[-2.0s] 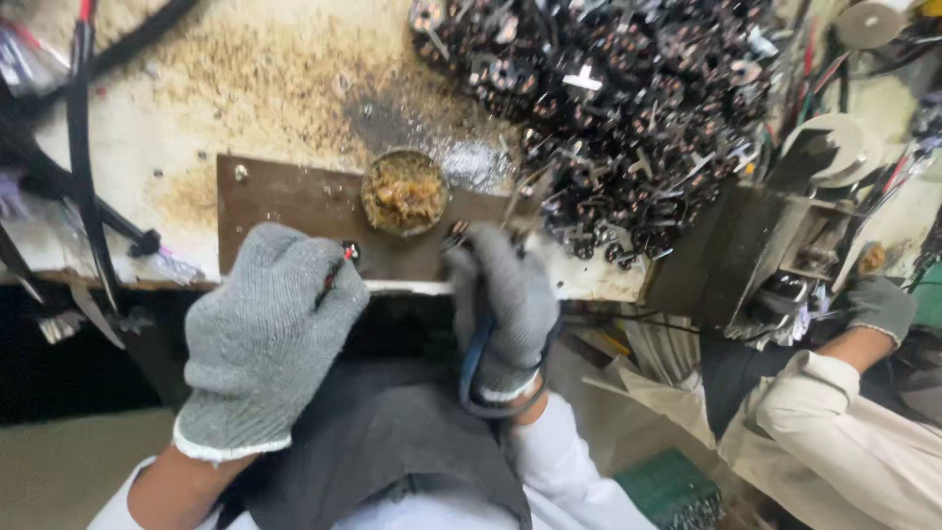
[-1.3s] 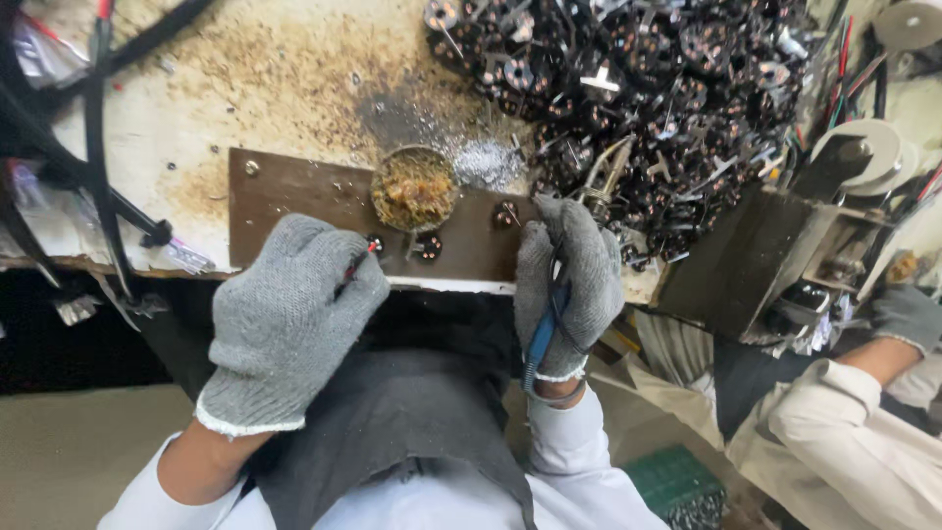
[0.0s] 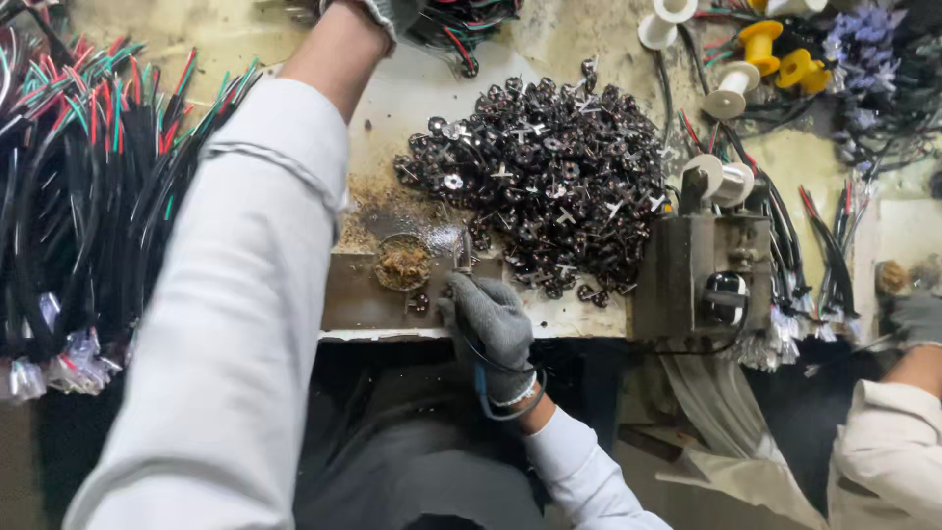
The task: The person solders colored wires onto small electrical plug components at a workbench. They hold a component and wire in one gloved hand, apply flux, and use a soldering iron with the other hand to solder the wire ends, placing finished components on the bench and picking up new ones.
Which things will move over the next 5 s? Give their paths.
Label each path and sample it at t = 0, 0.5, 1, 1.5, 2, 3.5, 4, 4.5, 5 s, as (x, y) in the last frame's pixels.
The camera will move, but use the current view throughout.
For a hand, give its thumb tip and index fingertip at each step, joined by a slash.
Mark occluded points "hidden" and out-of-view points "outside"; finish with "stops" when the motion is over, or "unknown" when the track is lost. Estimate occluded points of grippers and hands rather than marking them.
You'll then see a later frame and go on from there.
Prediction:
blue-handled soldering iron: (468, 317) (570, 183) (530, 308) (574, 345) (500, 367) (492, 345) (491, 346) (506, 353) (497, 352)
black cable with colored wires: (229, 262) (229, 262) (229, 262) (189, 228) (405, 407) (389, 401) stops
left hand: (439, 13)/(432, 15) (478, 406)/(479, 384) (500, 450)/(500, 439) (220, 253)/(210, 249) (451, 393)/(445, 362) (422, 367)/(426, 366) (416, 367)/(410, 356) (434, 386)/(426, 373) (424, 374)/(420, 363)
right hand: (454, 293)/(457, 273) (561, 133)/(549, 121) (519, 295)/(517, 263) (542, 321)/(553, 294) (468, 383)/(494, 356) (447, 375)/(477, 321) (443, 380)/(477, 319) (458, 380)/(493, 325) (451, 381)/(481, 325)

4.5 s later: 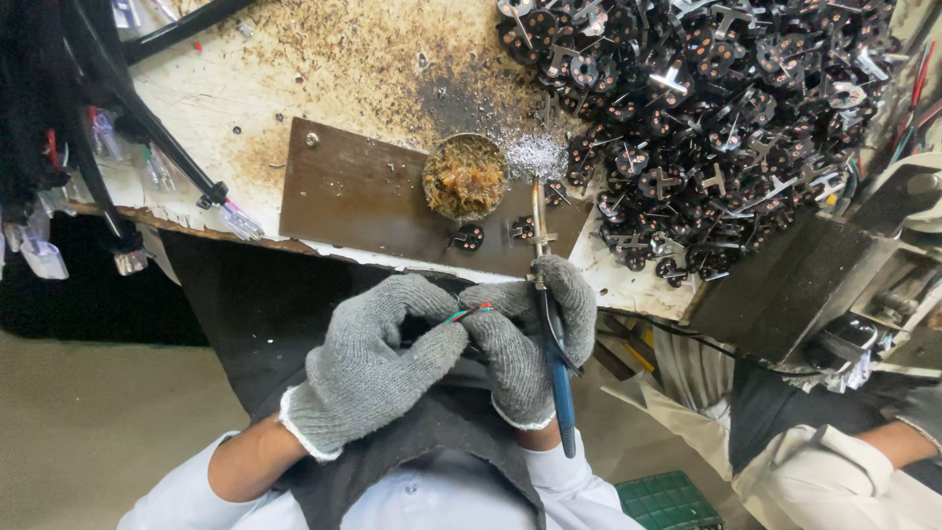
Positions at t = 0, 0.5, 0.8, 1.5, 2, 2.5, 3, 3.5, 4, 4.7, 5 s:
blue-handled soldering iron: (548, 309) (540, 311) (532, 339) (556, 296) (522, 290) (569, 340) (536, 365) (533, 366) (561, 368) (550, 342) (537, 348)
black cable with colored wires: (405, 339) (399, 342) (377, 342) (300, 287) (291, 288) (324, 301) (329, 309) (320, 306) stops
round black plug component: (468, 236) (468, 236) (468, 236) (468, 236) (468, 236) (468, 236) (449, 240) stops
left hand: (455, 335)/(448, 315) (449, 326)/(447, 311) (442, 300)/(436, 291) (438, 229)/(421, 224) (450, 240)/(428, 235) (445, 286)/(435, 265) (449, 284)/(438, 268) stops
right hand: (479, 321)/(542, 269) (474, 327)/(531, 269) (465, 339)/(517, 309) (510, 276)/(546, 269) (479, 267)/(507, 259) (518, 303)/(519, 304) (502, 334)/(509, 320) (511, 354)/(521, 321) (516, 327)/(523, 315) (498, 333)/(508, 307) (487, 340)/(496, 311)

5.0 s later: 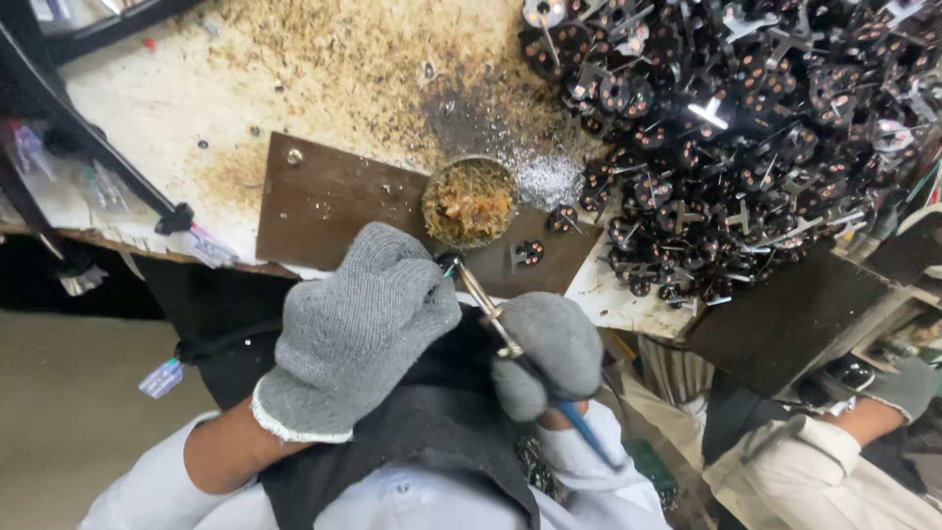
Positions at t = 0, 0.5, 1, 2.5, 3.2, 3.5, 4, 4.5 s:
blue-handled soldering iron: (530, 368) (692, 396) (585, 317) (571, 352) (526, 366) (574, 322) (544, 328) (491, 316)
black cable with colored wires: (299, 324) (299, 321) (291, 324) (343, 381) (314, 373) (277, 338) (267, 321) (324, 342)
round black plug component: (447, 264) (451, 266) (450, 272) (458, 356) hidden hidden hidden (466, 309)
left hand: (450, 303)/(431, 288) (449, 295)/(430, 283) (452, 299)/(438, 290) (440, 366)/(437, 347) (435, 377)/(446, 352) (417, 283)/(413, 278) (432, 279)/(414, 281) (442, 293)/(435, 286)
right hand: (478, 357)/(489, 325) (596, 322)/(578, 295) (554, 297)/(564, 270) (489, 350)/(561, 333) (468, 348)/(497, 338) (532, 306)/(560, 280) (512, 320)/(538, 313) (469, 303)/(461, 275)

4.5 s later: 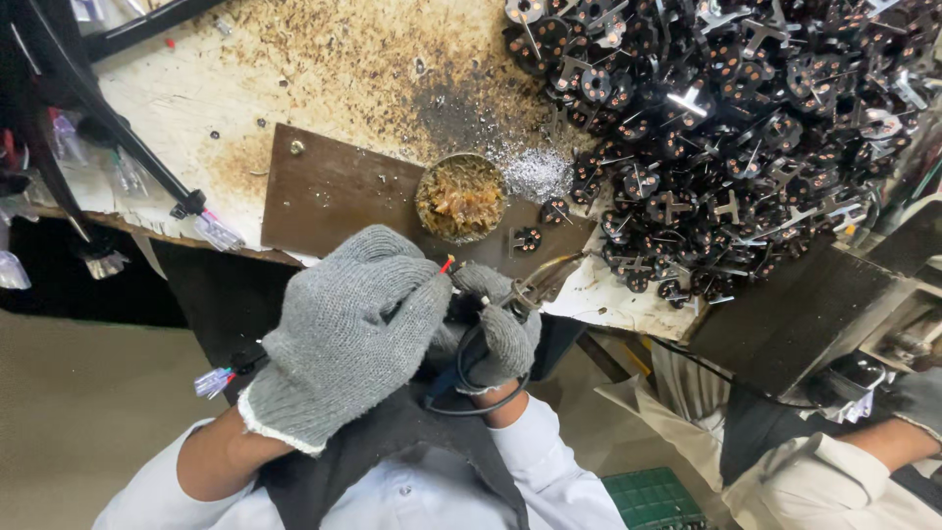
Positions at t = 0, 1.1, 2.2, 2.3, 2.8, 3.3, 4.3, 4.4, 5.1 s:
blue-handled soldering iron: (493, 317) (483, 315) (486, 312) (485, 312) (534, 362) (515, 384) (538, 365) (521, 376) (505, 373)
black cable with colored wires: (324, 327) (286, 321) stops
round black plug component: (464, 302) (440, 268) (431, 263) (433, 263) (429, 265) (426, 272) (433, 272) stops
left hand: (438, 283)/(432, 277) (419, 287)/(408, 277) (432, 302)/(420, 277) (434, 299)/(420, 275) (437, 306)/(423, 284) (434, 313)/(419, 296) (434, 315)/(419, 296) (431, 314)/(417, 298) (429, 313)/(413, 291)
right hand: (471, 303)/(465, 277) (426, 292)/(464, 290) (439, 282)/(456, 284) (448, 281)/(457, 277) (487, 339)/(497, 323) (485, 361)/(489, 336) (481, 357)/(491, 332) (478, 363)/(489, 337) (470, 367)/(475, 334)

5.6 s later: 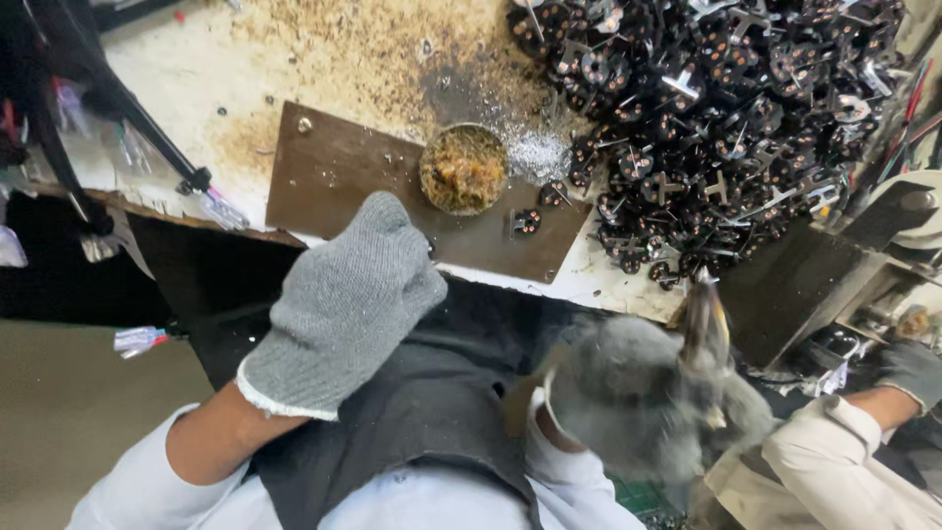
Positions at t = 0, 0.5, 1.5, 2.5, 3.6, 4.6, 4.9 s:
blue-handled soldering iron: (704, 390) (540, 288) (520, 281) (519, 263) (525, 326) (556, 305) (558, 304)
black cable with colored wires: (280, 305) (281, 317) (245, 330) hidden hidden hidden hidden
black cable with colored wires: (110, 88) (110, 88) (110, 88) hidden (367, 370) (402, 369) (399, 347)
round black plug component: (430, 247) (433, 246) (405, 244) hidden hidden hidden hidden
round black plug component: (527, 221) (518, 226) (469, 232) stops
round black plug component: (553, 194) (553, 194) (526, 219) hidden (531, 204) stops
left hand: (431, 288)/(410, 275) (446, 267)/(421, 263) (401, 255)/(381, 255) outside (433, 352)/(437, 311) (457, 352)/(461, 328) (450, 322)/(439, 306)
right hand: (586, 301)/(591, 271) (492, 249)/(515, 234) (500, 268)/(505, 241) (524, 221)/(532, 203) (510, 311)/(543, 286) (489, 316)/(551, 263) (484, 312)/(551, 265)

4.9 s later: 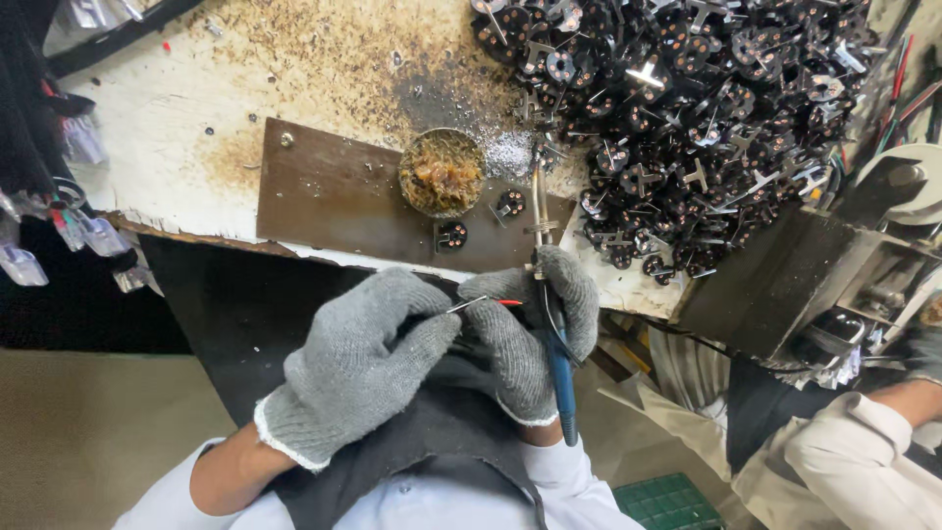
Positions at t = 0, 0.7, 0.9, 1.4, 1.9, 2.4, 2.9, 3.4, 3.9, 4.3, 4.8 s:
blue-handled soldering iron: (549, 302) (504, 287) (489, 290) (548, 350) (527, 374) (515, 359) (556, 354) (526, 357) (528, 357) (559, 308) (666, 328)
black cable with colored wires: (386, 347) (336, 274) (304, 310) (358, 312) (361, 319) (356, 316) (363, 314) (363, 315) (363, 314) (364, 309) (362, 303)
round black plug component: (452, 234) (452, 234) (445, 239) (429, 242) (425, 250) (427, 249) (426, 245) (427, 246) (422, 247) (427, 247) (419, 238)
left hand: (440, 323)/(429, 308) (399, 237)/(381, 249) (389, 261)/(376, 266) (422, 286)/(410, 280) (424, 289)/(405, 284) (423, 289)/(406, 281) (430, 290)/(409, 278) (429, 287)/(408, 276) (435, 288)/(412, 268) (428, 287)/(406, 276) (436, 262)/(414, 257)
right hand: (477, 314)/(539, 264) (472, 260)/(492, 258) (447, 268)/(467, 259) (511, 318)/(513, 316) (496, 335)/(498, 321) (477, 352)/(491, 324) (500, 319)/(506, 315) (480, 348)/(487, 319) (494, 342)/(497, 319) (519, 303)/(506, 286) (579, 292)/(602, 271)

